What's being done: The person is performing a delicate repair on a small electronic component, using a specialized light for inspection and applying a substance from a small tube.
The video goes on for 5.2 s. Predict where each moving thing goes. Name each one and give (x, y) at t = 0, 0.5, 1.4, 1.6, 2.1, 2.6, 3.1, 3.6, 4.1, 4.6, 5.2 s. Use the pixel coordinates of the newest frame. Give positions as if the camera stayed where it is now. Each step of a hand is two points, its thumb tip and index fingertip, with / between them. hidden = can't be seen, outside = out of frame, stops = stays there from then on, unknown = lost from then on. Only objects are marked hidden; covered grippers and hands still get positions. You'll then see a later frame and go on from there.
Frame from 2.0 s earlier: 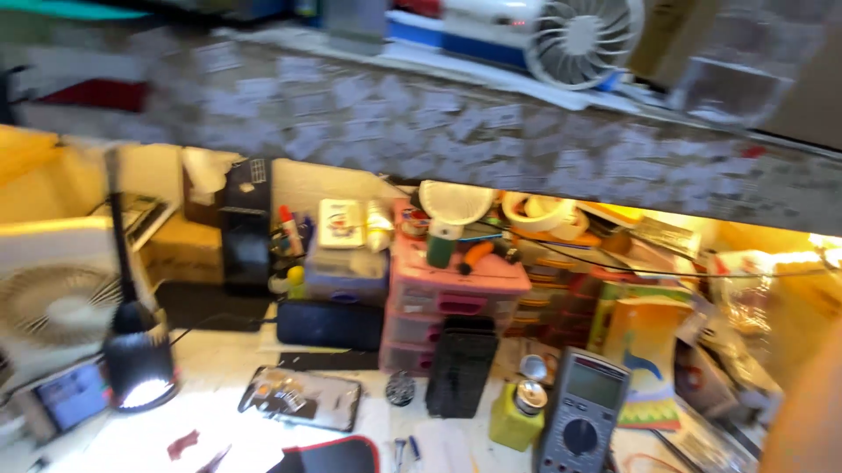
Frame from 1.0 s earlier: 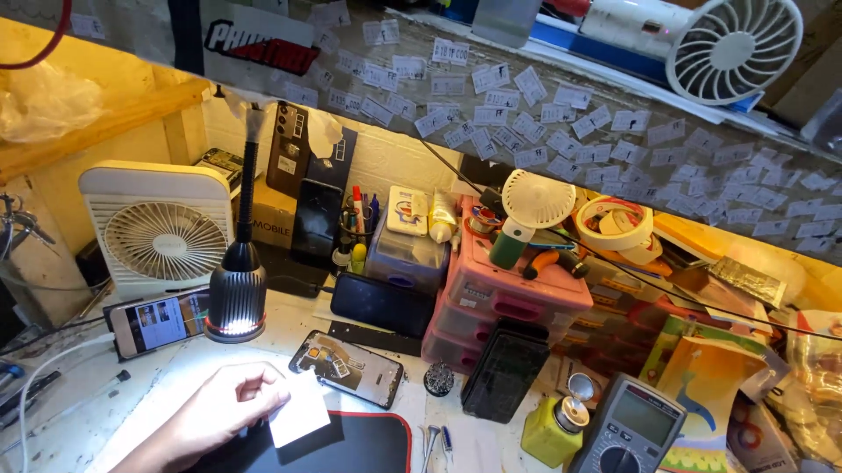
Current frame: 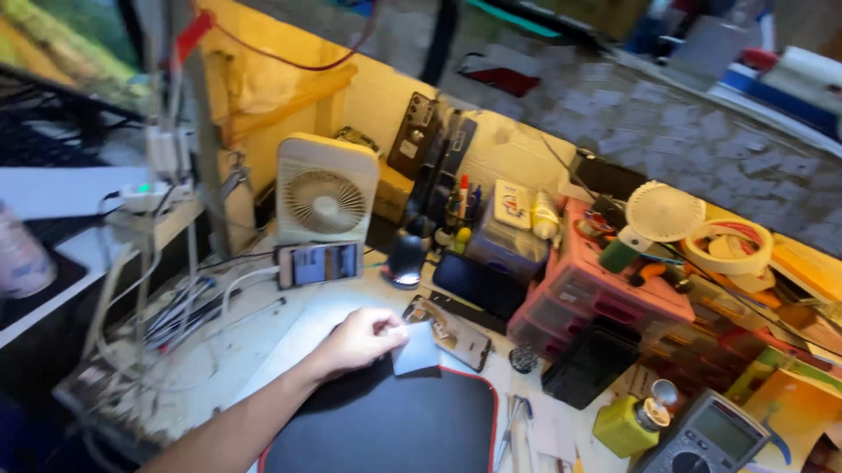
small white square card: (416, 348) (384, 345) (375, 317) (368, 322) (367, 310) (361, 307) (364, 307) (361, 304) (371, 338) (369, 394) (366, 396)
left hand: (401, 338)/(401, 340) (371, 333)/(376, 335) (360, 309)/(362, 312) (353, 312)/(360, 321) (344, 318)/(361, 325) (342, 313)/(356, 311) (337, 309)/(347, 308) (324, 287)/(331, 301) (328, 291)/(329, 278) (248, 298)/(286, 257) (274, 303)/(314, 283)
right hand: (701, 263)/(673, 266) (570, 321)/(533, 337) (399, 328)/(412, 302) (386, 333)/(401, 308) (400, 303)/(407, 283) (393, 303)/(401, 281) (397, 292)/(407, 273) (399, 293)/(406, 274) (408, 336)/(396, 306) (396, 378)/(377, 360) (396, 386)/(373, 366)

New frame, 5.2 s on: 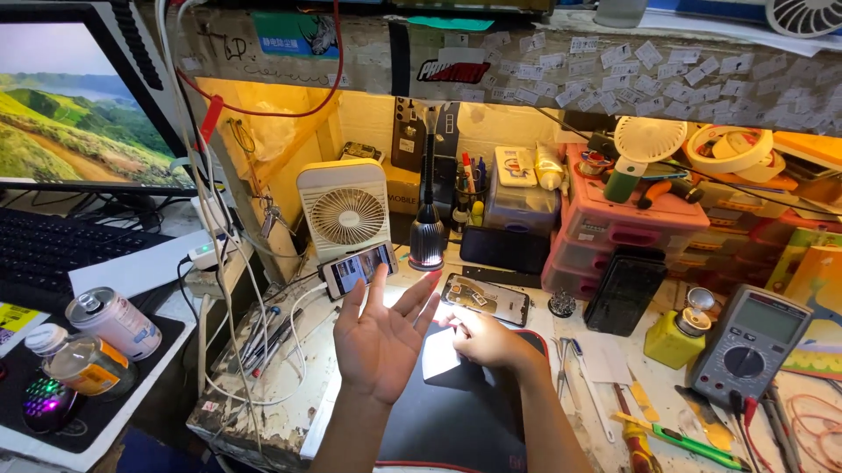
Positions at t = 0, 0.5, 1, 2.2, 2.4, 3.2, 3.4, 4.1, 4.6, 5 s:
small white square card: (441, 353) (439, 356) (439, 356) (445, 330) (443, 320) (429, 285) (426, 282) stops
left hand: (360, 281)/(383, 266) (360, 270)/(383, 262) (341, 275)/(364, 261) (424, 313)/(425, 307) (423, 298)/(427, 290) (390, 257)/(415, 275) (375, 256)/(403, 275) (354, 256)/(394, 268) (352, 259)/(390, 267) (347, 260)/(385, 265)
right hand: (464, 342)/(442, 330) (460, 345)/(445, 332) (461, 346)/(444, 334) (465, 336)/(454, 301) (463, 328)/(453, 293) (455, 283)/(461, 253) (450, 277)/(457, 247) (451, 267)/(459, 242) stops

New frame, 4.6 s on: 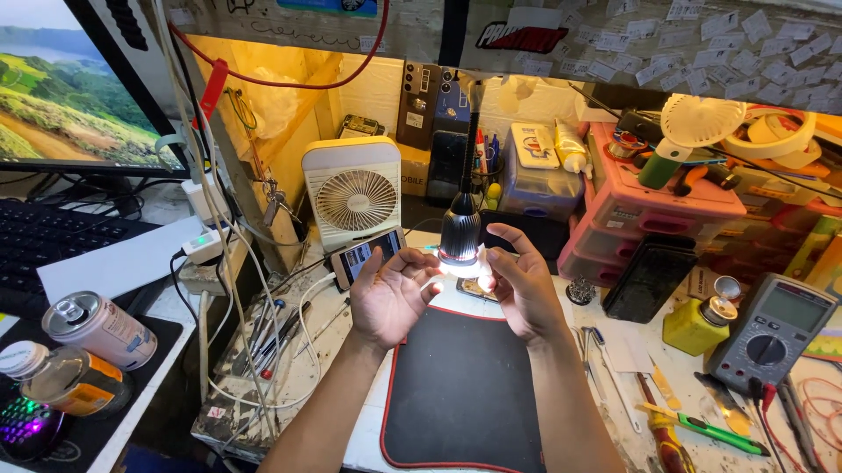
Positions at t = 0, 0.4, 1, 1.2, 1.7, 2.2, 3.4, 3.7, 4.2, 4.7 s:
small white square card: (462, 269) (463, 269) (459, 267) (456, 272) (457, 470) outside (475, 326) (467, 296) (467, 303) (474, 329)
left hand: (375, 249)/(418, 257) (370, 250)/(412, 256) (364, 248)/(405, 251) (370, 246)/(410, 258) (399, 260)/(400, 272) (413, 262)/(412, 280) (451, 280)/(469, 304) (456, 291)/(455, 297) (447, 292)/(450, 303) (458, 308)/(461, 312)
right hand: (488, 255)/(491, 227) (490, 254)/(494, 228) (493, 255)/(498, 228) (487, 262)/(498, 231) (503, 289)/(496, 281) outside (503, 345)/(488, 332) (498, 309)/(488, 298) (489, 299)/(489, 271) (502, 296)/(495, 286)

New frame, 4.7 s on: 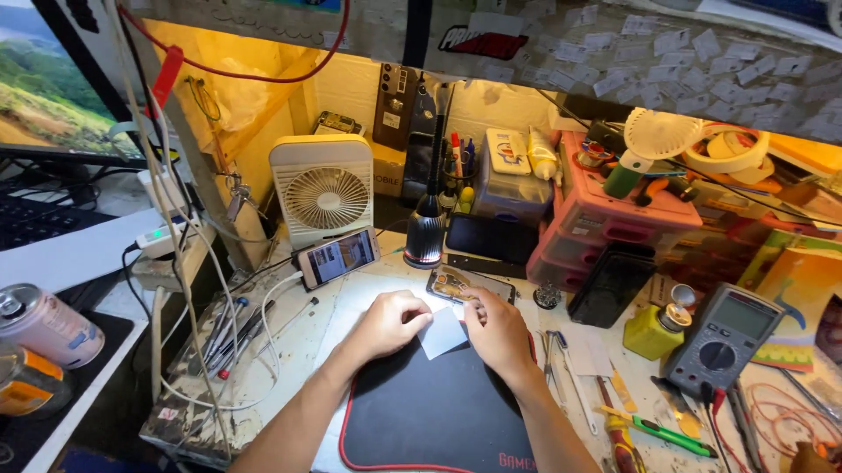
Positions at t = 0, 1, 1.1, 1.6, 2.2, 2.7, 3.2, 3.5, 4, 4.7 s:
yellow T-8000 glue tube: (542, 155) (529, 132) (516, 157) (439, 298) (445, 308) (429, 296) (434, 290) (438, 297) (433, 282) (438, 330)
left hand: (426, 313)/(429, 317) (416, 287)/(413, 292) (415, 286)/(413, 276) (432, 312)/(436, 292) (439, 319)/(433, 320) (426, 290)/(426, 310) (433, 291)/(430, 317) (434, 303)/(434, 326) (425, 306)/(427, 323) (425, 349)/(419, 360)
right hand: (470, 302)/(464, 291) (549, 160)/(559, 181) (559, 181)/(559, 218) (469, 278)/(478, 315) (485, 263)/(481, 304) (416, 311)/(428, 339) (420, 313)/(431, 345) (430, 297)/(445, 332) (415, 316)/(433, 341) (470, 275)/(473, 310)

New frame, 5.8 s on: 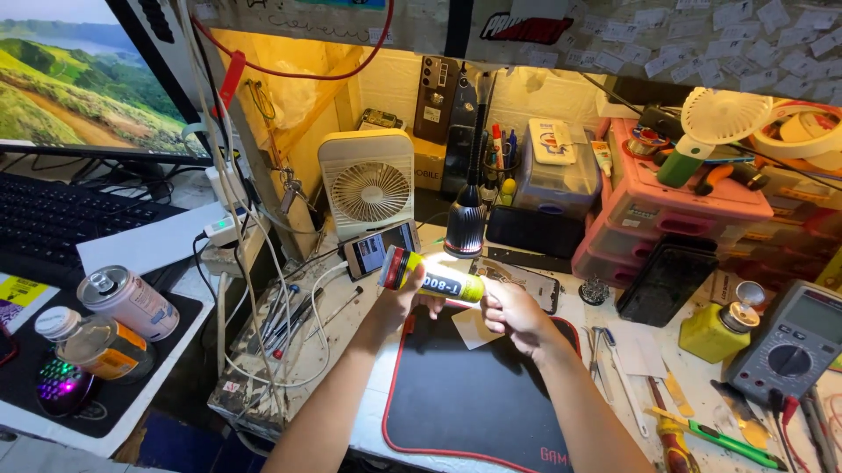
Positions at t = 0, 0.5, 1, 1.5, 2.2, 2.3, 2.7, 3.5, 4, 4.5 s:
left hand: (427, 268)/(452, 266) (403, 250)/(439, 254) (404, 250)/(430, 254) (407, 253)/(423, 263) (404, 252)/(420, 261) (404, 250)/(421, 260) (417, 251)/(425, 260) (441, 269)/(441, 254) (438, 271)/(435, 260) (414, 268)/(408, 262)
right hand: (482, 276)/(485, 296) (478, 275)/(477, 297) (480, 269)/(486, 299) (472, 282)/(475, 298) (470, 284)/(471, 306) (471, 281)/(470, 299) (481, 279)/(478, 288) (491, 269)/(495, 300) (492, 270)/(489, 293) (490, 296)/(486, 304)

